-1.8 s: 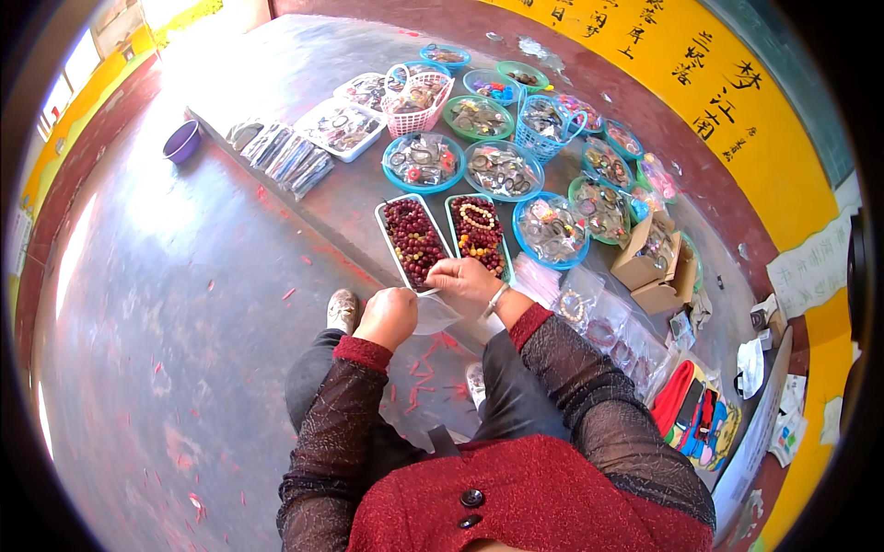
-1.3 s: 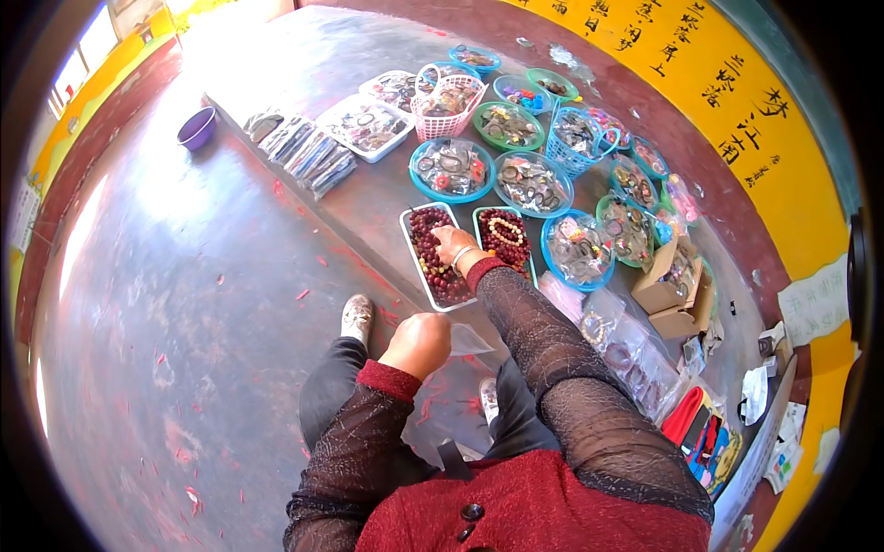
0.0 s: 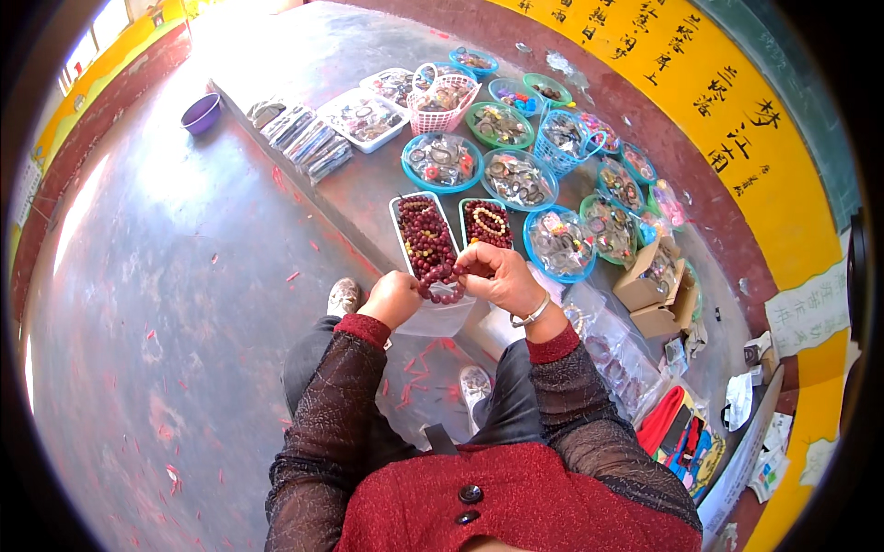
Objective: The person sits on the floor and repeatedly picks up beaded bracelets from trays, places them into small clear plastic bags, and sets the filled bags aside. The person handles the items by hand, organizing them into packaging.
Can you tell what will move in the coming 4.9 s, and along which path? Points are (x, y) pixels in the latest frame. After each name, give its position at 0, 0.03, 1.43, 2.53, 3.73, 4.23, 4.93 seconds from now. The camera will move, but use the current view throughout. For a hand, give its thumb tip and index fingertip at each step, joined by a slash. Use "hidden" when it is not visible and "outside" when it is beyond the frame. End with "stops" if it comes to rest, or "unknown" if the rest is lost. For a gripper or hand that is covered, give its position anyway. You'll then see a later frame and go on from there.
clear zip bag: (437, 313) (437, 314) (436, 304) (424, 264) (425, 249) (414, 247) (439, 254)
dark red bead bracelet: (442, 284) (443, 285) (437, 301) (437, 286) (443, 278) (426, 269) (442, 284)
left hand: (418, 291)/(420, 294) (419, 291)/(420, 293) (429, 289)/(429, 293) (377, 236)/(400, 238) (428, 268)/(438, 261) (414, 258)/(423, 239) (433, 279)/(443, 258)
right hand: (464, 279)/(459, 267) (464, 281)/(458, 269) (441, 296)/(447, 297) (454, 286)/(440, 275) (461, 247)/(456, 247) (462, 249)/(452, 253) (483, 235)/(475, 235)

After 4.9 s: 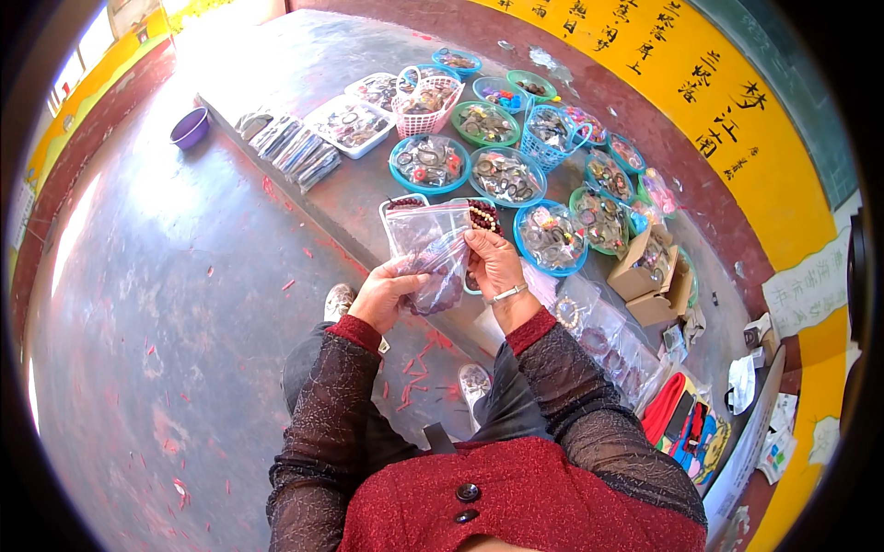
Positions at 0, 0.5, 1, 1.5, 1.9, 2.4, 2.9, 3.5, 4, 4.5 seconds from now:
clear zip bag: (430, 254) (430, 255) (433, 255) (408, 239) (524, 237) (645, 311) (610, 329) stops
dark red bead bracelet: (434, 283) (435, 283) (432, 287) (417, 267) (536, 268) (640, 325) (604, 337) stops
left hand: (425, 278)/(434, 258) (424, 278)/(432, 255) (424, 277)/(435, 259) (404, 258)/(415, 242) (415, 268)/(423, 255) (420, 277)/(428, 268) (421, 276)/(427, 269) (416, 272)/(422, 272) (380, 251)/(389, 260) (390, 257)/(400, 261)
right hand: (472, 232)/(464, 233) (477, 226)/(451, 235) (489, 218)/(472, 217) (444, 262)/(437, 258) (547, 254)/(538, 249) (640, 320)/(637, 319) (606, 339)/(604, 338) (611, 339)/(612, 343) (554, 275)/(554, 278) (496, 340)/(506, 324)

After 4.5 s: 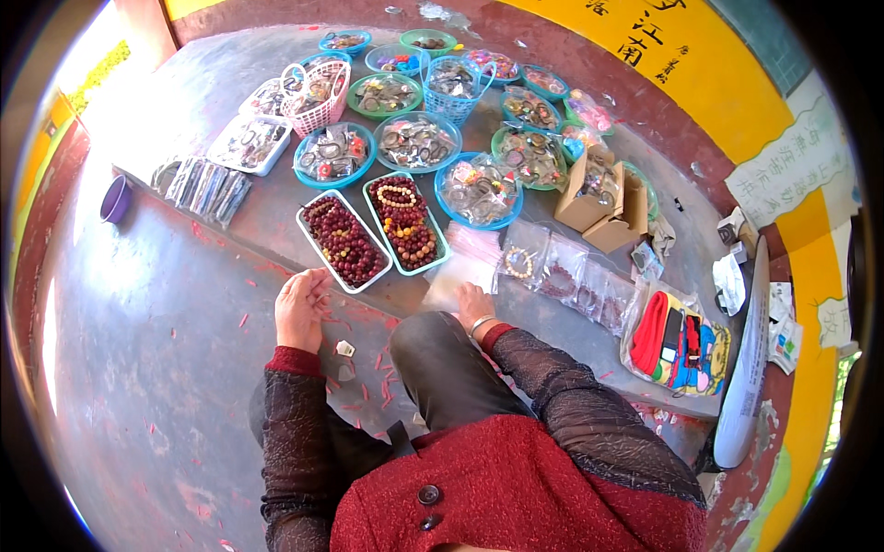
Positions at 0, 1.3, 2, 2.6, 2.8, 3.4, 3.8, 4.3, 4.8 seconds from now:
clear zip bag: (464, 273) (478, 243) (342, 296) (354, 303) (352, 300) (362, 287) (354, 286) (366, 291) (361, 293)
left hand: (304, 272)/(316, 272) (326, 269)/(340, 273) (324, 273)/(328, 265) (343, 283)/(352, 274) (341, 282)/(348, 272) (334, 280)/(325, 261) (347, 279)/(342, 269) (348, 282)/(349, 278) (351, 282)/(349, 279)
right hand: (453, 311)/(459, 292) (483, 243)/(484, 243) (386, 341)/(375, 329) (377, 265)/(369, 258) (380, 263)/(375, 262) (377, 265)/(378, 261) (369, 280)/(372, 274) (368, 274)/(368, 272) (370, 282)/(367, 279)

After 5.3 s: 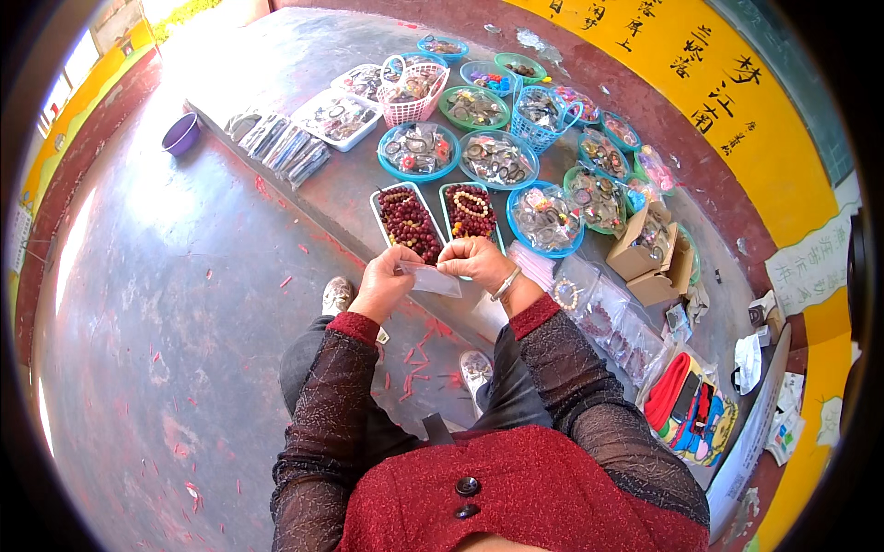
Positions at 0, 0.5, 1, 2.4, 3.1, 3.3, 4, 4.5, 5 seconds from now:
clear zip bag: (432, 282) (433, 299) (415, 305) (414, 299) (420, 308) (422, 307) (421, 306) (430, 305) (429, 297)
dark red bead bracelet: hidden hidden hidden hidden hidden (417, 233) (417, 224) (429, 270) (432, 280)
left hand: (413, 277)/(417, 266) (418, 288)/(419, 284) (415, 276)/(414, 281) (396, 281)/(392, 289) (398, 298)/(396, 304) (399, 297)/(397, 303) (400, 288)/(398, 296) (409, 284)/(409, 287) (412, 281)/(412, 286)
right hand: (439, 269)/(439, 268) (436, 277)/(438, 272) (427, 291)/(426, 281) (426, 265)/(421, 259) (416, 243)/(413, 227) (418, 239)/(419, 228) (440, 218)/(431, 213) (453, 263)/(443, 256) (450, 275)/(440, 267)

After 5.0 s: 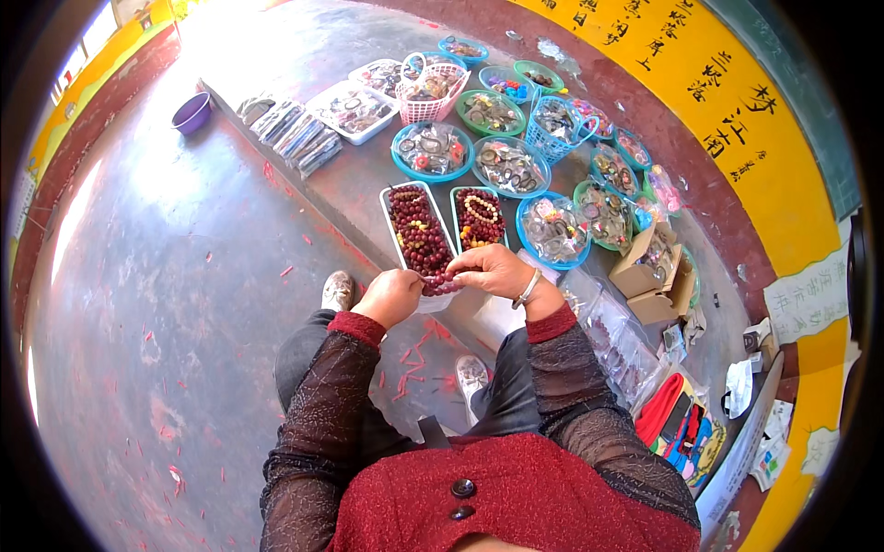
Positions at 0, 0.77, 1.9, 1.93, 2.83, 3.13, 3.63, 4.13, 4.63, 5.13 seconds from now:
clear zip bag: (434, 299) (433, 295) (421, 276) (421, 274) (410, 234) (412, 236) (437, 253) (438, 255) (432, 257) (395, 237)
dark red bead bracelet: (439, 283) (433, 292) (430, 294) (430, 292) (429, 268) (426, 269) (438, 279) (441, 282) (436, 275) (408, 260)
left hand: (418, 282)/(417, 287) (421, 289)/(419, 295) (387, 251)/(405, 258) (384, 249)/(402, 255) (412, 267)/(418, 257) (410, 256)/(417, 247) (426, 265)/(433, 261) (433, 273)/(441, 272) (404, 245)/(426, 249) (333, 220)/(370, 208)
right hand: (458, 279)/(448, 271) (445, 291)/(446, 289) (458, 299)/(432, 274) (454, 301)/(429, 282) (446, 249)/(435, 241) (444, 248)/(434, 240) (443, 244)/(433, 244) (477, 219)/(462, 218) (467, 224)/(450, 232) (449, 251)/(422, 243)

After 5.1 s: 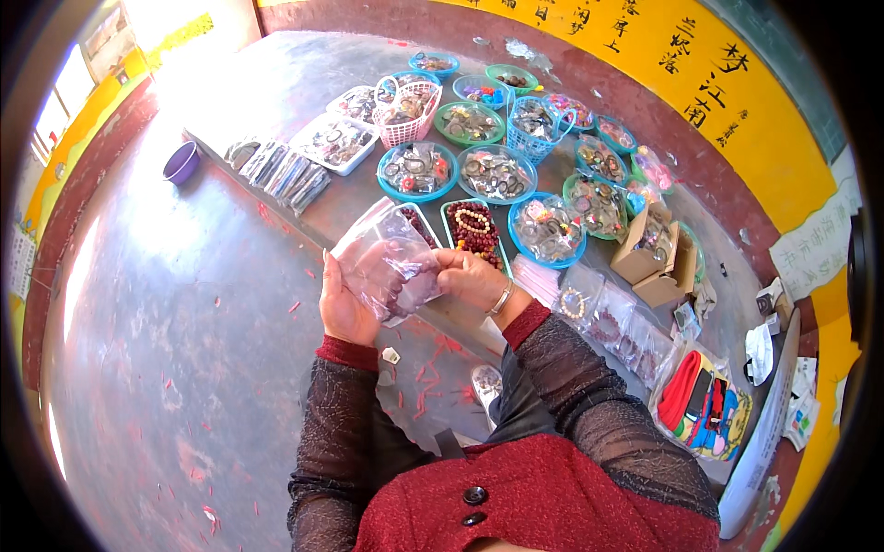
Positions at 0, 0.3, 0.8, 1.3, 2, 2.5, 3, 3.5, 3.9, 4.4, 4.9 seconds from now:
clear zip bag: (388, 262) (391, 254) (589, 262) (659, 345) (635, 338) stops
dark red bead bracelet: (403, 283) (414, 285) (596, 288) (652, 355) (630, 350) stops
clear zip bag: hidden (530, 298) (530, 298) (530, 298) (530, 298) (530, 298) (530, 298) (530, 298) (525, 303) (540, 310) (450, 266)
left hand: (327, 255)/(359, 238) (323, 251)/(351, 234) (338, 252)/(366, 245) (361, 253)/(388, 254) (375, 256)/(397, 262) (393, 258)/(412, 262) (370, 260)/(369, 254) (379, 262)/(385, 256) (387, 261)/(395, 257) (396, 265)/(407, 262) (386, 253)/(406, 259)
right hand: (441, 269)/(416, 264) (429, 279)/(416, 267) (613, 284)/(602, 275) (658, 353)/(655, 353) (640, 349)/(637, 350) (643, 362)/(643, 367) (576, 301)/(573, 304) (530, 324)/(538, 331) (541, 324)/(539, 331) (552, 313)/(554, 314) (473, 265)/(470, 268)

